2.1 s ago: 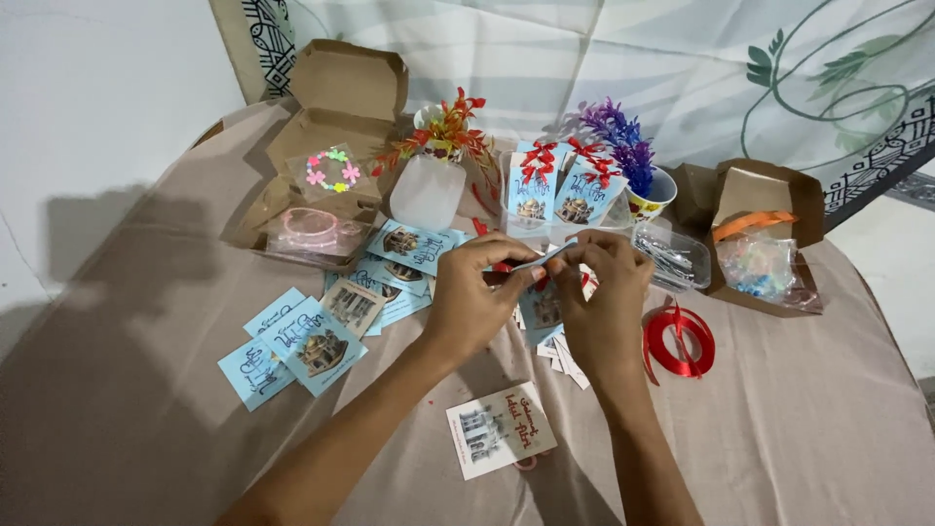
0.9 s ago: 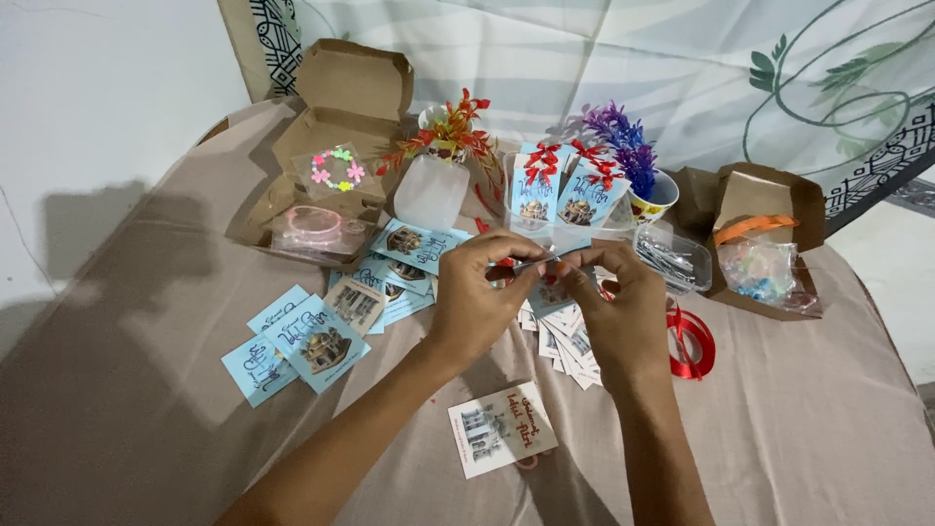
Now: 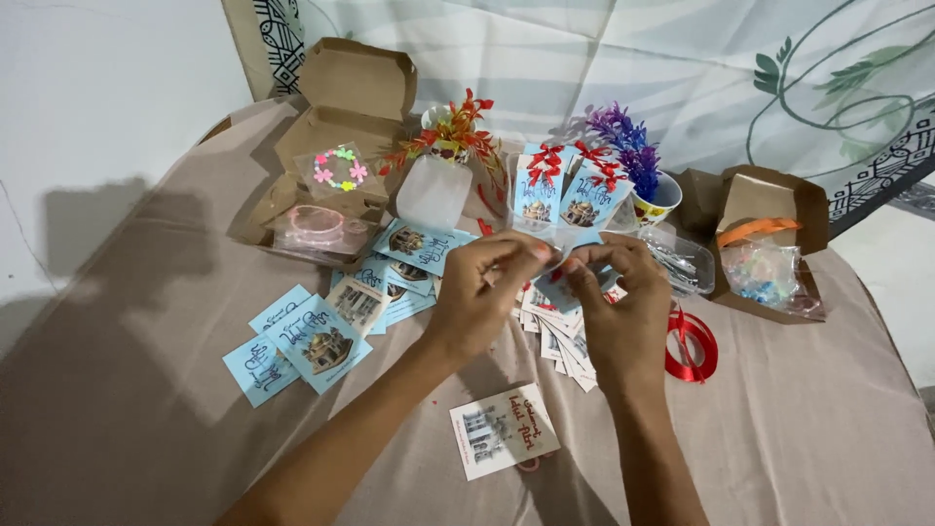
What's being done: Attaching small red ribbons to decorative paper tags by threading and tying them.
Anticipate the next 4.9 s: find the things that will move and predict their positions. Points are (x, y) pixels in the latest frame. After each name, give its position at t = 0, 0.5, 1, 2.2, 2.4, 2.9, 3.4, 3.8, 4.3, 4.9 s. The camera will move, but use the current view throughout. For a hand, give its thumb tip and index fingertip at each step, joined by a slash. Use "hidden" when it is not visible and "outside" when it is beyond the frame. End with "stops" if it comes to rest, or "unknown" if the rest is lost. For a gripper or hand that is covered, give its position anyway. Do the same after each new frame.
light blue paper tag with mosque picture: (565, 286) (562, 298) (558, 304) (558, 320) (561, 320) (576, 346) (573, 366) (575, 357) (572, 341) (571, 327)
small red ribbon bow: (558, 273) (553, 289) (551, 295) (548, 311) (549, 308) (566, 321) (563, 342) (562, 327) (566, 307) (572, 290)
left hand: (547, 251)/(556, 262) (532, 272)/(549, 263) (536, 267)/(544, 267) (528, 286)/(539, 282) (531, 282)/(541, 283) (535, 299)/(547, 302) (539, 316)/(554, 321) (540, 300)/(549, 305) (535, 285)/(542, 277) (543, 282)/(572, 234)
right hand: (569, 257)/(567, 259) (559, 275)/(555, 266) (552, 281)/(548, 278) (550, 290)/(544, 286) (552, 289)/(545, 288) (573, 310)/(548, 291) (556, 328)/(541, 320) (565, 315)/(545, 304) (567, 301)/(557, 288) (570, 282)/(571, 261)

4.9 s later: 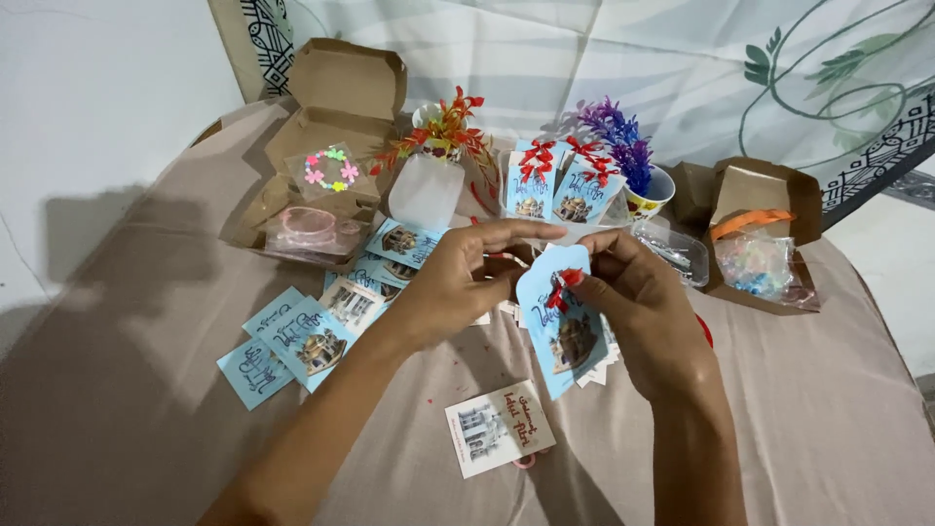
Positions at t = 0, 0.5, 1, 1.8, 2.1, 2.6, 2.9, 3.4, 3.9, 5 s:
light blue paper tag with mosque picture: (562, 321) (562, 312) (564, 297) (562, 248) (560, 247) (559, 241) (560, 242) (558, 283) (557, 327) (536, 354)
small red ribbon bow: (562, 285) (557, 274) (554, 262) hidden hidden hidden hidden (549, 261) (554, 292) (541, 294)
left hand: (533, 277)/(561, 228) (518, 257)/(546, 223) (550, 255)/(551, 223) (545, 249)/(557, 245) (537, 250)/(556, 248) (532, 247)/(548, 243) (536, 249)/(546, 243) (534, 250)/(544, 243) (552, 277)/(555, 270) (546, 289)/(556, 276)
right hand: (560, 276)/(561, 256) (570, 281)/(566, 257) (563, 265)/(570, 247) (551, 260)/(565, 260) (550, 257)/(566, 256) (568, 248)/(568, 257) (571, 248)/(571, 256) (587, 251)/(603, 241) (586, 281)/(578, 264) (567, 284)/(568, 266)

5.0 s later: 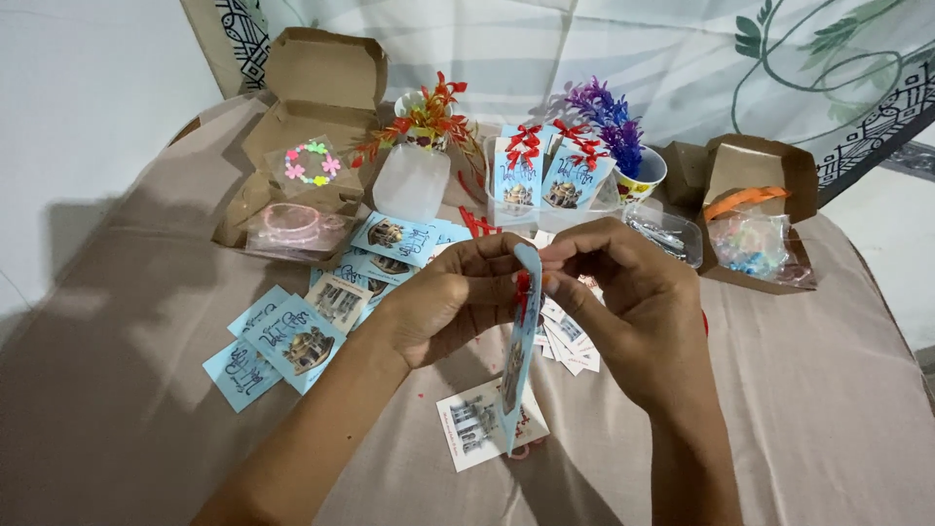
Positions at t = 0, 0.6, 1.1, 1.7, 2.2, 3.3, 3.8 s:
light blue paper tag with mosque picture: (519, 348) (504, 348) (528, 345) (527, 338) (525, 314) (518, 296) (516, 286)
small red ribbon bow: (522, 286) (519, 282) (534, 281) (535, 280) (529, 268) (530, 262) (522, 259)
left hand: (528, 280)/(538, 266) (522, 286)/(536, 262) (534, 275)/(538, 258) (534, 271)/(537, 263) (512, 257)/(530, 245) (522, 245)/(531, 224) (507, 235)/(521, 226)
right hand: (546, 275)/(547, 256) (544, 276)/(539, 266) (562, 269)/(556, 266) (552, 268)/(549, 264) (537, 265)/(530, 263) (550, 267)/(551, 245) (545, 251)/(549, 250)

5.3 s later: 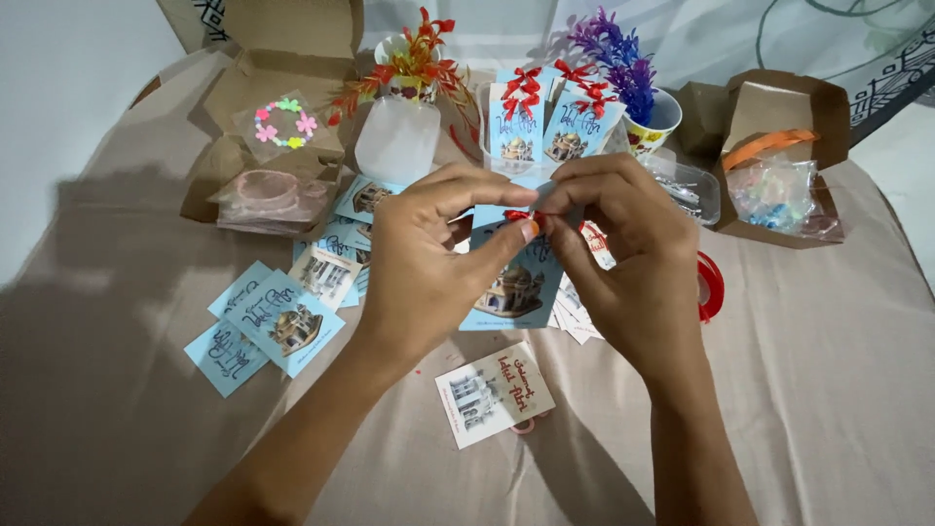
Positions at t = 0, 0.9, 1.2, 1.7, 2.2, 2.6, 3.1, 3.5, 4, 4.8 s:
light blue paper tag with mosque picture: (516, 263) (524, 251) (529, 254) (530, 241) (534, 234) (531, 239) (530, 255) (526, 260) (530, 270) (530, 272)
small red ribbon bow: (523, 218) (538, 212) (542, 210) (539, 198) (553, 212) (548, 213) (548, 210) (554, 218) (544, 225) (547, 226)
left hand: (537, 224)/(538, 192) (536, 218)/(543, 187) (533, 214)/(542, 187) (518, 199)/(529, 188) (527, 209)/(538, 199) (531, 214)/(538, 195) (532, 214)/(537, 194) (528, 213)/(530, 199) (536, 223)/(530, 206) (536, 224)/(527, 210)
right hand: (548, 213)/(546, 213) (563, 215)/(566, 205) (569, 212)/(572, 196) (580, 195)/(580, 188) (572, 204)/(567, 210) (562, 216)/(564, 213) (573, 214)/(584, 187) (552, 229)/(546, 193) (558, 221)/(552, 208) (552, 231)/(548, 214)

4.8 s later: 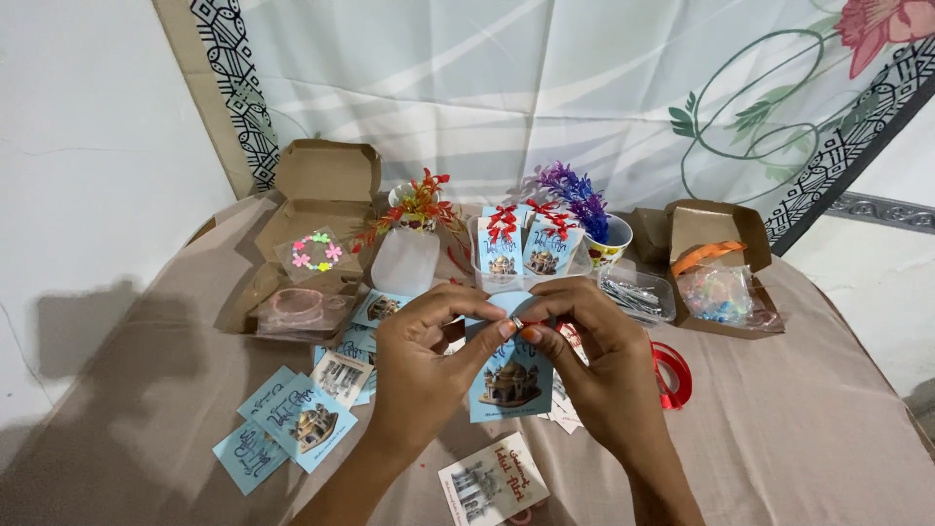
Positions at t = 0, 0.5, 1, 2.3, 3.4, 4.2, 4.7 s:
light blue paper tag with mosque picture: (510, 361) (513, 363) (512, 364) (512, 372) (500, 367) stops

